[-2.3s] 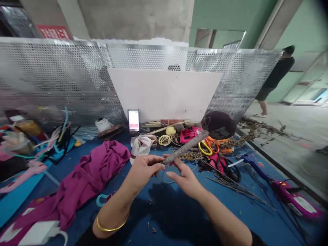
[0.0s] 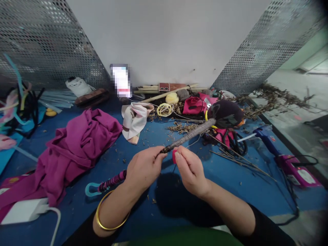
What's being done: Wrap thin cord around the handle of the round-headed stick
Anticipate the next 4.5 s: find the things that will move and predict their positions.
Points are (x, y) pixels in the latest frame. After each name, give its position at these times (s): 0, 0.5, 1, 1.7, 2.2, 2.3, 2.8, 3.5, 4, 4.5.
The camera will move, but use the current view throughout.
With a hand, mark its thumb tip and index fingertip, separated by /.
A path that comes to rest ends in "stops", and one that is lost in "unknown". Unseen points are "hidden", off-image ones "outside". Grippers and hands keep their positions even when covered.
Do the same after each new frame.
round-headed stick with blue end loop: (172, 146) (167, 149) (169, 154) (173, 152) (155, 139) (157, 143) (161, 142) (161, 139) (165, 142) (164, 152)
thin grey cord: (191, 144) (170, 142) (170, 148) (172, 147) (199, 124) (199, 123) (180, 156) (189, 143) (190, 143) (166, 149)
left hand: (164, 154)/(169, 156) (160, 156)/(166, 157) (162, 158)/(165, 159) (161, 157)/(167, 151) (144, 146)/(149, 139) (147, 149)/(152, 143) (153, 155)/(157, 145) (158, 150)/(160, 144) (160, 150)/(163, 148) (160, 156)/(167, 154)
right hand: (176, 154)/(180, 167) (167, 138)/(174, 150) (162, 136)/(169, 144) (166, 140)/(175, 144) (236, 113)/(238, 118) (241, 104)/(240, 108) (188, 126)/(183, 125) (170, 153)/(171, 165) (168, 154)/(172, 166) (169, 143)/(169, 154)

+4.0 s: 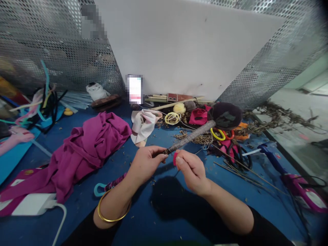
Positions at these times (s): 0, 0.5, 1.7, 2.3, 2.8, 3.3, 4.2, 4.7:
round-headed stick with blue end loop: (173, 148) (171, 158) (177, 162) (180, 161) (166, 148) (174, 152) (173, 146) (171, 154)
thin grey cord: (199, 151) (176, 155) (176, 157) (177, 157) (205, 140) (191, 172) (200, 155) (183, 173)
left hand: (168, 156)/(171, 154) (168, 162)/(173, 161) (170, 166)/(173, 163) (171, 165)/(176, 163) (157, 153)/(160, 149) (166, 160)/(167, 155) (170, 155)/(168, 153) (171, 160)/(173, 157)
right hand: (178, 159)/(180, 172) (178, 149)/(178, 160) (176, 146)/(174, 155) (176, 148)/(175, 156) (239, 133)/(239, 139) (208, 132)/(206, 131) (180, 164)/(184, 176) (182, 157)/(181, 170)

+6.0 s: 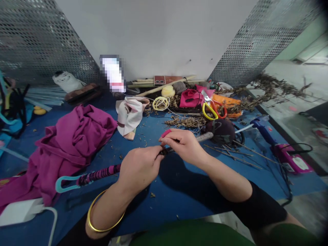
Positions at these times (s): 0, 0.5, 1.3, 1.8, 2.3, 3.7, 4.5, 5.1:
round-headed stick with blue end loop: (167, 151) (171, 149) (160, 142) (159, 139) (158, 136) (165, 150) (163, 148) (166, 150)
thin grey cord: (164, 147) (169, 145) (199, 117) (159, 154) (183, 134) (164, 146) stops
left hand: (159, 155)/(160, 156) (162, 154)/(168, 149) (150, 148)/(154, 143) (149, 150)/(153, 142) (152, 146)/(154, 139) (160, 154)/(163, 154) (159, 153)/(164, 152) (161, 154)/(164, 151)
right hand: (162, 139)/(163, 149) (165, 138)/(165, 146) (233, 100)/(228, 106) (185, 122)/(180, 123) (162, 159)/(161, 167) (167, 137)/(164, 145) (167, 138)/(165, 147) (169, 134)/(168, 143)

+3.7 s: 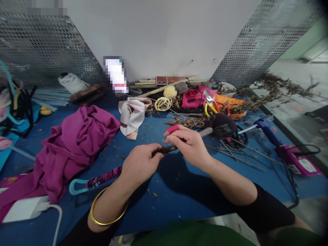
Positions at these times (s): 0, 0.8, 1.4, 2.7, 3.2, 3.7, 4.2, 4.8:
round-headed stick with blue end loop: (167, 150) (165, 148) (168, 150) (172, 149) (155, 137) (158, 139) (156, 134) (163, 136)
thin grey cord: (167, 146) (165, 144) (166, 145) (169, 144) (188, 128) (180, 133) (160, 143) (181, 137)
left hand: (162, 154)/(166, 154) (161, 153)/(166, 152) (163, 154)/(166, 151) (165, 154)/(170, 149) (148, 143)/(150, 138) (151, 149)/(153, 143) (153, 143)/(154, 139) (158, 144)/(160, 140)
right hand: (169, 137)/(166, 145) (170, 138)/(168, 147) (171, 134)/(170, 143) (168, 135)/(170, 144) (215, 128)/(218, 132) (211, 107)/(209, 107) (168, 149)/(167, 157) (169, 158)/(175, 170)

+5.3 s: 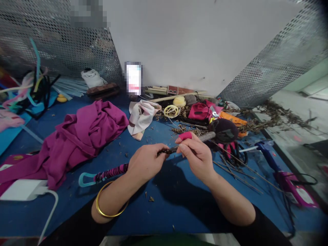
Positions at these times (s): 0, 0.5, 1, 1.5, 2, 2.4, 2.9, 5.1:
round-headed stick with blue end loop: (171, 150) (175, 155) (177, 158) (179, 159) (173, 151) (167, 145) (161, 144) (27, 17)
thin grey cord: (174, 145) (175, 148) (175, 149) (177, 149) (185, 149) (207, 137) (218, 137) outside
left hand: (166, 154)/(172, 153) (168, 158)/(171, 156) (170, 162)/(173, 160) (172, 162)/(175, 157) (166, 154)/(170, 150) (157, 149)/(162, 144) (151, 147)/(156, 141) (39, 52)/(39, 48)
right hand: (182, 145)/(179, 155) (181, 140)/(178, 148) (177, 138)/(177, 144) (177, 140)/(180, 145) (190, 146)/(193, 151) (230, 135)/(232, 139) (233, 121)/(232, 126) outside

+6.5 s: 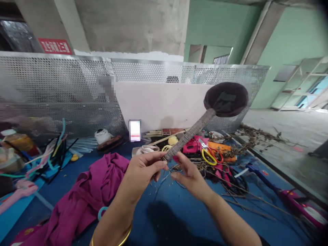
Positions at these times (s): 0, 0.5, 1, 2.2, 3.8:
round-headed stick with blue end loop: (173, 152) (173, 172) (175, 178) (183, 192) (173, 180)
thin grey cord: (162, 181) (187, 178) (181, 183) (175, 168) hidden
left hand: (167, 163)/(169, 154) (169, 182)/(169, 176) (170, 183)/(172, 180) (178, 196)/(179, 193) (166, 188)/(166, 183)
right hand: (169, 175)/(169, 153) (178, 193)/(175, 207) (171, 206)/(172, 217) (180, 171)/(175, 176) unknown

